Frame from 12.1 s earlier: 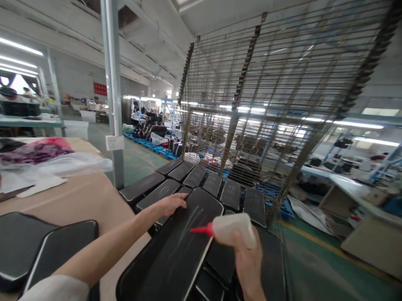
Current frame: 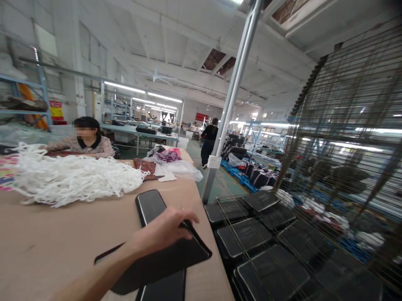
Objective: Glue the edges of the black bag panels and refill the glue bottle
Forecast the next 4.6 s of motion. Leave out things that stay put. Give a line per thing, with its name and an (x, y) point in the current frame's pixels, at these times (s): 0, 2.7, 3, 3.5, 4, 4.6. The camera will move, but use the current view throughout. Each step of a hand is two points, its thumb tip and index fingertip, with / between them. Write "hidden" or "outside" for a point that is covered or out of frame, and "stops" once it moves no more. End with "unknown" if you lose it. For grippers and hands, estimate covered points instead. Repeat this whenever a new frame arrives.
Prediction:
glue squeeze bottle with red nozzle: hidden outside (335, 288) (290, 281) (314, 269) (284, 258)
black bag panel with white edging: (157, 262) (158, 299) (167, 297) outside outside outside
left hand: (189, 232)/(196, 227) (196, 279)/(197, 287) (207, 287)/(216, 299) outside outside outside

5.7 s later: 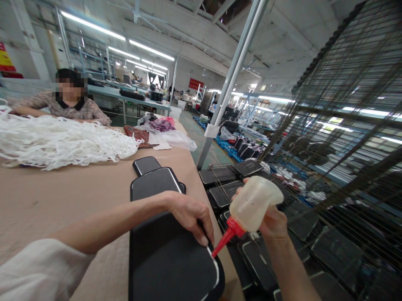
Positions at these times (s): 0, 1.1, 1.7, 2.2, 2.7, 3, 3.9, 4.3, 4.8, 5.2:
glue squeeze bottle with red nozzle: (251, 207) (259, 212) (272, 215) (274, 219) (269, 222) (266, 226) (269, 231) (271, 234) (270, 231) (264, 225)
black bag panel with white edging: (168, 242) (166, 240) (164, 235) (157, 235) (152, 241) (151, 240) (150, 234) (153, 228) (155, 230) (155, 233)
left hand: (205, 249)/(215, 253) (203, 243)/(210, 248) (200, 225)/(205, 228) (195, 217)/(198, 221) (194, 213)/(195, 219) (194, 210)/(192, 216) (191, 202)/(186, 208) (187, 192)/(184, 199) (185, 190)/(182, 193) (184, 191)/(180, 192)
right hand: (268, 206)/(252, 178) (274, 210)/(258, 187) (287, 217)/(279, 195) (282, 225)/(288, 206) (274, 226)/(279, 207) (272, 231)/(268, 214) unknown

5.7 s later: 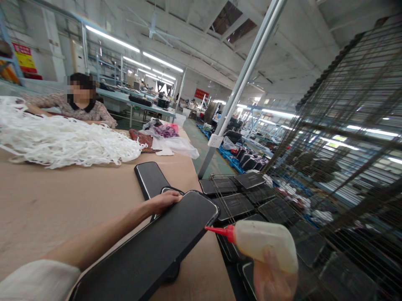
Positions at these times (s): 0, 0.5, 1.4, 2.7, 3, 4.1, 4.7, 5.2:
glue squeeze bottle with red nozzle: (262, 243) (258, 245) (254, 250) (253, 264) (252, 264) hidden hidden (249, 272)
black bag panel with white edging: (154, 247) (157, 250) (162, 249) (170, 243) (169, 239) (170, 217) hidden hidden
left hand: (186, 203)/(182, 203) (188, 203)/(182, 203) (185, 200)/(183, 203) (182, 199)/(181, 198) (179, 196)/(178, 196) (163, 187)/(163, 189) unknown
right hand: (265, 247)/(274, 236) (259, 249)/(268, 238) (253, 259)/(259, 248) (253, 271)/(257, 250) (258, 270)/(256, 252) unknown

